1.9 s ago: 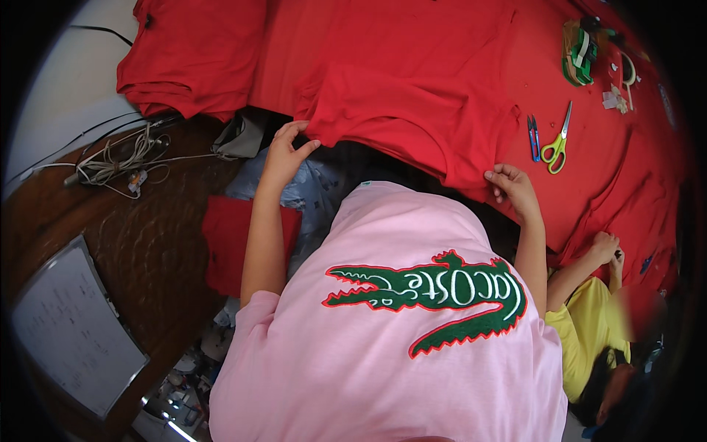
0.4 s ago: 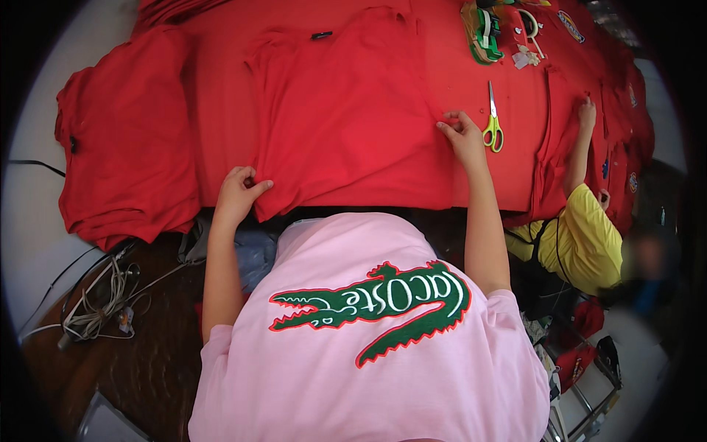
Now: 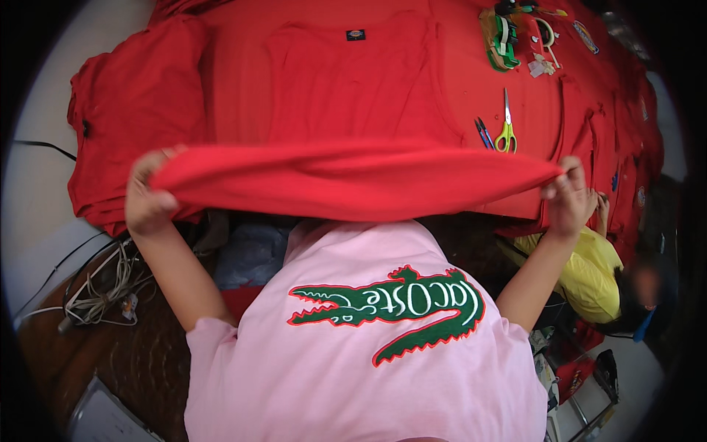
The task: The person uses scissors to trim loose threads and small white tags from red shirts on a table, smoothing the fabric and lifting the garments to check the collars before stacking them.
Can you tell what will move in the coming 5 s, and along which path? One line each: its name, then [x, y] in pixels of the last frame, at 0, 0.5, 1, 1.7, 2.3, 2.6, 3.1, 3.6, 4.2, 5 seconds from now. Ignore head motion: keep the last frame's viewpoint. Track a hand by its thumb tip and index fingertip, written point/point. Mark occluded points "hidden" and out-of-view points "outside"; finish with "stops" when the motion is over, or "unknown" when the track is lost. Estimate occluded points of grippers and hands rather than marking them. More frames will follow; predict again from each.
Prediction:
red Dickies tank top: [359, 177] [370, 69] [352, 68] [366, 72] [367, 72] [370, 83] [354, 77] [358, 74] [364, 84] [398, 56]
left hand: [167, 200]/[165, 164] [285, 62]/[285, 44] [256, 115]/[255, 97] [242, 110]/[242, 105] [314, 111]/[313, 103] [310, 162]/[307, 157] [278, 130]/[271, 119] [254, 136]/[256, 124] [283, 149]/[261, 86] [352, 49]/[373, 46]
right hand: [562, 173]/[558, 161] [478, 80]/[482, 63] [465, 136]/[463, 121] [494, 120]/[499, 110] [440, 119]/[443, 115] [432, 173]/[436, 171] [407, 108]/[410, 97] [457, 97]/[456, 96] [438, 128]/[444, 117] [445, 76]/[478, 29]

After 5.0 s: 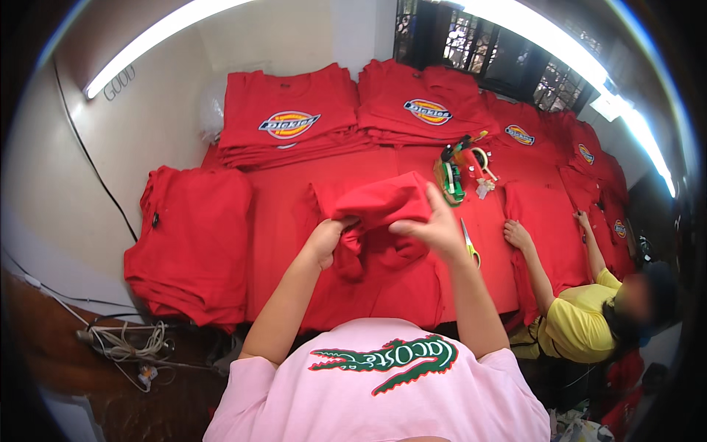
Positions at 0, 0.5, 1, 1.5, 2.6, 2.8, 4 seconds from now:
red Dickies tank top: [376, 215] [354, 247] [365, 245] [374, 253] [322, 183] [385, 196] [366, 259]
left hand: [350, 214]/[362, 211] [327, 247]/[326, 226] [361, 247]/[371, 227] [264, 248]/[259, 244] [96, 173]/[110, 131] [203, 107]/[215, 78] [288, 329]/[283, 323]
right hand: [397, 220]/[413, 186] [394, 223]/[379, 224] [422, 228]/[391, 216] [484, 230]/[483, 212] unknown

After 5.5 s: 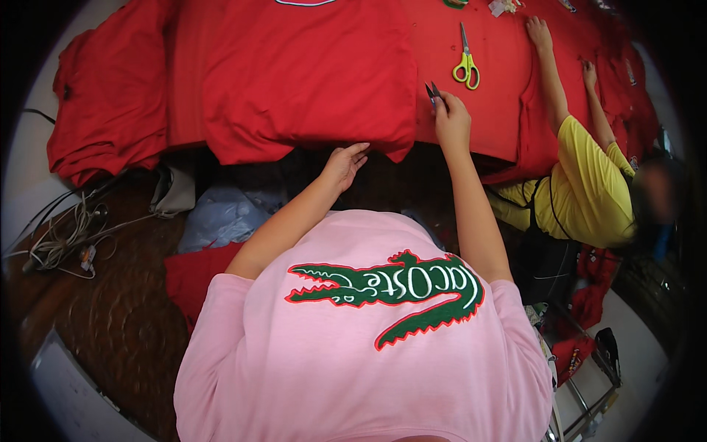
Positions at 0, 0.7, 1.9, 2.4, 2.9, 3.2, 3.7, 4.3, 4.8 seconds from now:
red Dickies tank top: [309, 72] [297, 87] [322, 63] [315, 93] [306, 72] [145, 107] hidden [317, 64] [305, 123]
blue thread snips: [435, 98] [397, 151] [506, 127] [484, 153] [520, 121] hidden hidden hidden hidden
left hand: [364, 144]/[365, 140] [349, 155]/[349, 145] [290, 121]/[278, 106] [268, 155]/[243, 135] [168, 158]/[184, 141] unknown
right hand: [436, 99]/[438, 92] [387, 149]/[389, 146] [495, 117]/[501, 104] [476, 143]/[477, 134] [510, 112]/[496, 99] unknown

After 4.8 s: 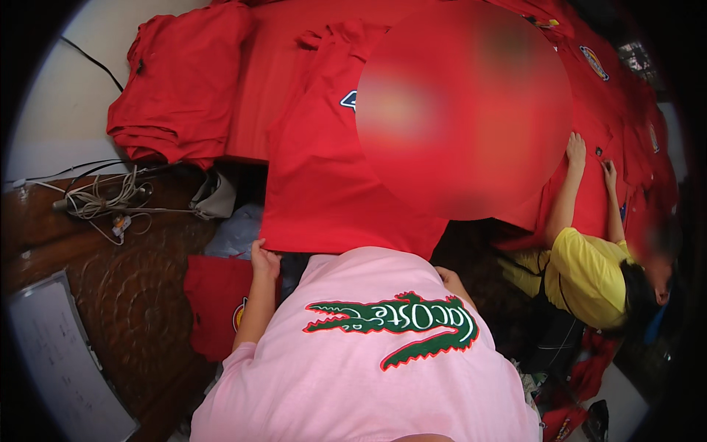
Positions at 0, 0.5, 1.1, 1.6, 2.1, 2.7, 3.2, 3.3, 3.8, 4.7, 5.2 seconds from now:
red Dickies tank top: [353, 166] [385, 144] [384, 94] [380, 77] [384, 109] [380, 110] [372, 122] [373, 123] [370, 121] [374, 109] [373, 115]
blue thread snips: hidden [485, 153] [477, 124] [477, 124] [477, 124] [477, 124] [477, 124] [477, 124] [477, 124] [475, 142] [463, 148]
left hand: [265, 238]/[272, 233] [304, 112]/[301, 105] [333, 4]/[350, 10] outside [335, 29]/[339, 44] [308, 104]/[297, 102] [269, 103]/[276, 104] [274, 110]/[278, 110] [298, 107]/[288, 99] [304, 102]/[298, 93] [418, 156]/[419, 145]
right hand: [430, 274]/[428, 270] [481, 160]/[490, 153] [465, 30]/[456, 33] [487, 28]/[487, 28] [464, 62]/[463, 65] [450, 131]/[475, 142] [463, 149]/[477, 144] [466, 154]/[479, 147] [444, 144]/[452, 136] [475, 148]/[483, 145] [465, 149]/[464, 145]

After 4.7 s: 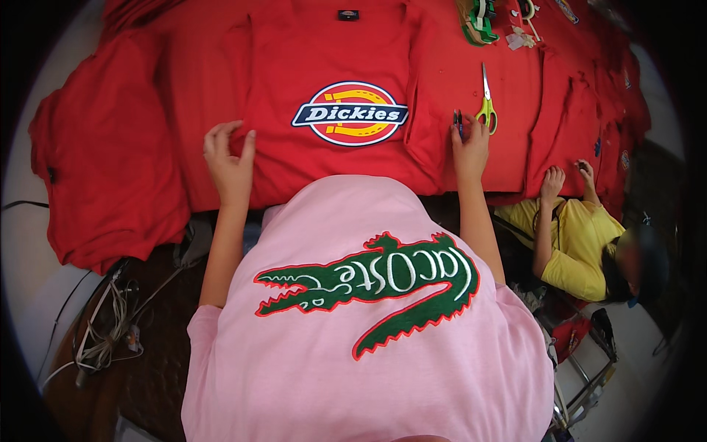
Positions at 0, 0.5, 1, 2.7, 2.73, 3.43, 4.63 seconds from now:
red Dickies tank top: [342, 116] [338, 115] [345, 120] [356, 133] [356, 133] [357, 137] [342, 116]
blue thread snips: [460, 125] [451, 142] [446, 160] [474, 164] [473, 164] [477, 173] [455, 106]
left hand: [256, 132]/[245, 122] [402, 156]/[399, 140] [421, 146]/[421, 139] [436, 156]/[434, 149] [435, 156]/[434, 149] [435, 160]/[436, 159] [239, 135]/[229, 135]
right hand: [457, 126]/[465, 121] [450, 135]/[447, 129] [434, 154]/[439, 143] [455, 159]/[459, 150] [455, 158]/[459, 150] [456, 166]/[461, 157] [445, 105]/[451, 93]

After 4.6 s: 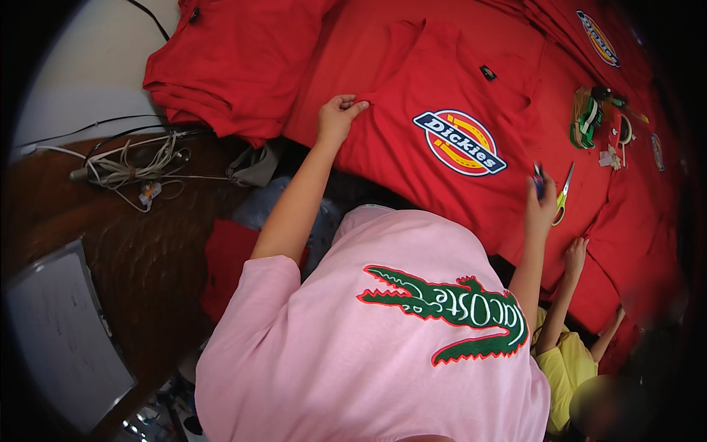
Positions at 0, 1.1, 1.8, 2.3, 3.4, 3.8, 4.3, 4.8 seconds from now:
red Dickies tank top: [447, 144] [438, 128] stops
blue thread snips: [539, 181] [390, 107] [394, 109] [393, 108] [394, 111] [395, 113] [417, 108] [392, 118]
left hand: [363, 102]/[353, 98] [370, 114]/[367, 108] [372, 114]/[370, 107] [371, 115]/[372, 107] [376, 116]/[373, 109] [375, 116]/[374, 109] [373, 113]/[366, 112] [373, 112]/[365, 113]
right hand: [531, 179]/[539, 173] [384, 108]/[388, 115] [383, 113]/[388, 108] [383, 113]/[388, 109] [384, 114]/[388, 112] [385, 117]/[389, 119] [402, 106]/[407, 111] [382, 120]/[395, 120]

